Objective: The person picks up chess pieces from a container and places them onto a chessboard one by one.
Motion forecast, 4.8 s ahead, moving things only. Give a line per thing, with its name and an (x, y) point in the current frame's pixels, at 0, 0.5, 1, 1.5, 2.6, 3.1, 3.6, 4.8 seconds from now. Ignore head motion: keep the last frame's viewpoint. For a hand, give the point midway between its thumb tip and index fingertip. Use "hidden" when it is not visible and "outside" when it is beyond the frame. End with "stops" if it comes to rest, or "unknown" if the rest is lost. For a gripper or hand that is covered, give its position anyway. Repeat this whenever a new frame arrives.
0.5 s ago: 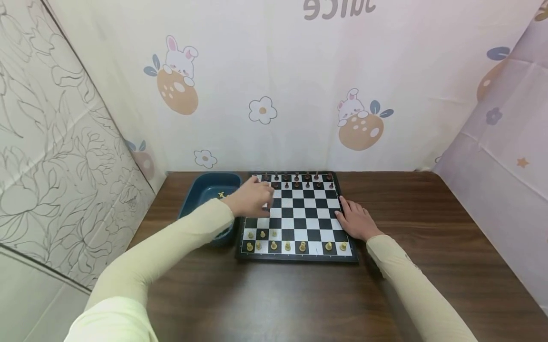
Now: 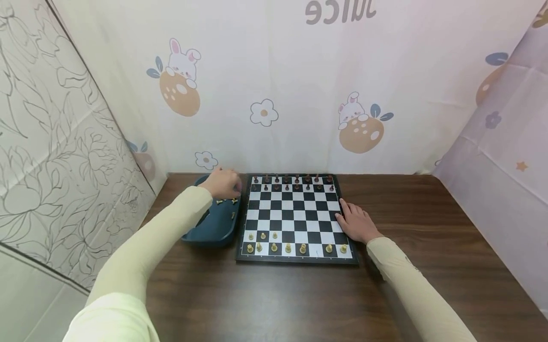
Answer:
gold chess bishop: hidden hidden hidden hidden (238, 195) (261, 202) (292, 219) hidden
left hand: (246, 194) (238, 195) (236, 196) (235, 196) (244, 195) (267, 202) (298, 220) (329, 245)

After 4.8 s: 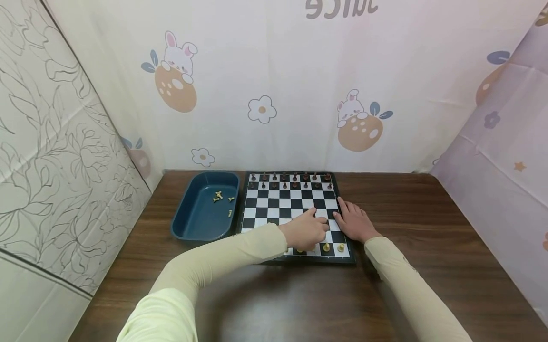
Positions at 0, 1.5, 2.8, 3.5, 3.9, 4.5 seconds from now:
gold chess pawn: (216, 199) (216, 199) hidden (221, 198) (228, 198) hidden
left hand: (327, 244) (229, 188) (232, 195) (228, 196) (237, 193) (273, 211)

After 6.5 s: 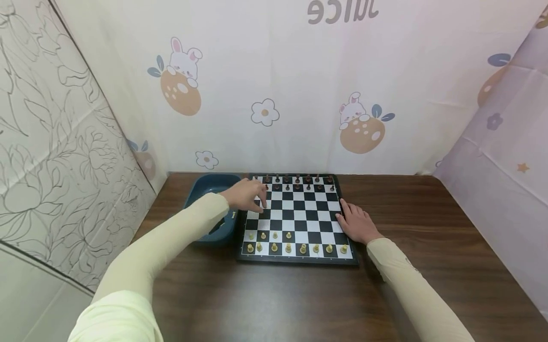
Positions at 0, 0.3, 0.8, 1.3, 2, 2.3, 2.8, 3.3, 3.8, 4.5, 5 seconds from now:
gold chess pawn: (231, 199) (231, 199) (231, 199) (231, 199) (232, 200) (231, 200) (236, 196) (241, 192) (278, 206) (293, 224) (303, 237)
left hand: (271, 211) (252, 199) (237, 197) (234, 195) (237, 199) (237, 198) (232, 197) (247, 193) (285, 206) (312, 228) (315, 237)

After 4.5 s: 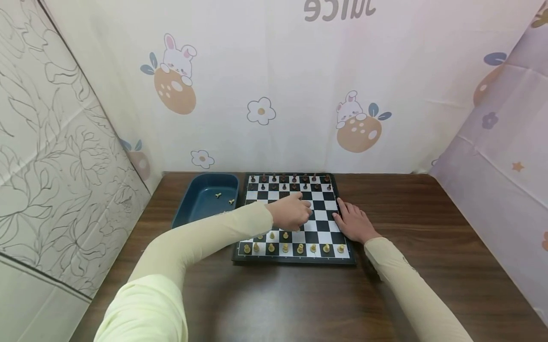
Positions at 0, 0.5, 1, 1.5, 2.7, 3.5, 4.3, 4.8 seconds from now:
gold chess pawn: (289, 223) (300, 237) stops
gold chess pawn: (231, 201) (231, 201) (231, 201) (231, 201) hidden hidden (254, 195) (279, 208)
left hand: (309, 227) (312, 237) (304, 221) (252, 194) (239, 196) (233, 195) (261, 197) (293, 211)

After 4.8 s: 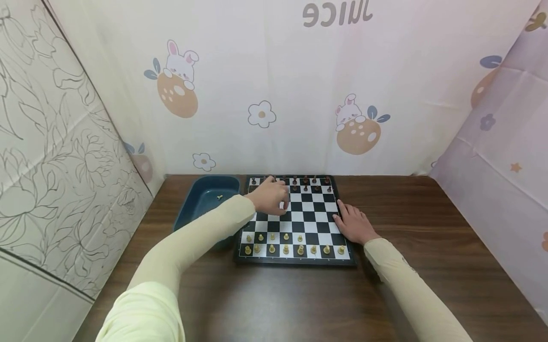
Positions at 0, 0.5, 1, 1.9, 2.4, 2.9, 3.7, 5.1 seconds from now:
gold chess pawn: (280, 209) (306, 222) (315, 235) stops
left hand: (293, 212) (317, 228) (327, 240) (325, 241) (323, 239) (297, 216) (238, 204) (235, 213)

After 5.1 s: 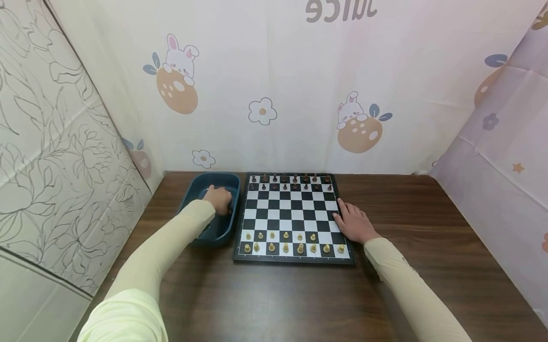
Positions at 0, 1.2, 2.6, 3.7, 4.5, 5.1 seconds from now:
gold chess pawn: (229, 212) hidden hidden (324, 238) stops
left hand: (235, 211) (264, 191) (341, 229) (262, 199) (229, 191) (229, 191)

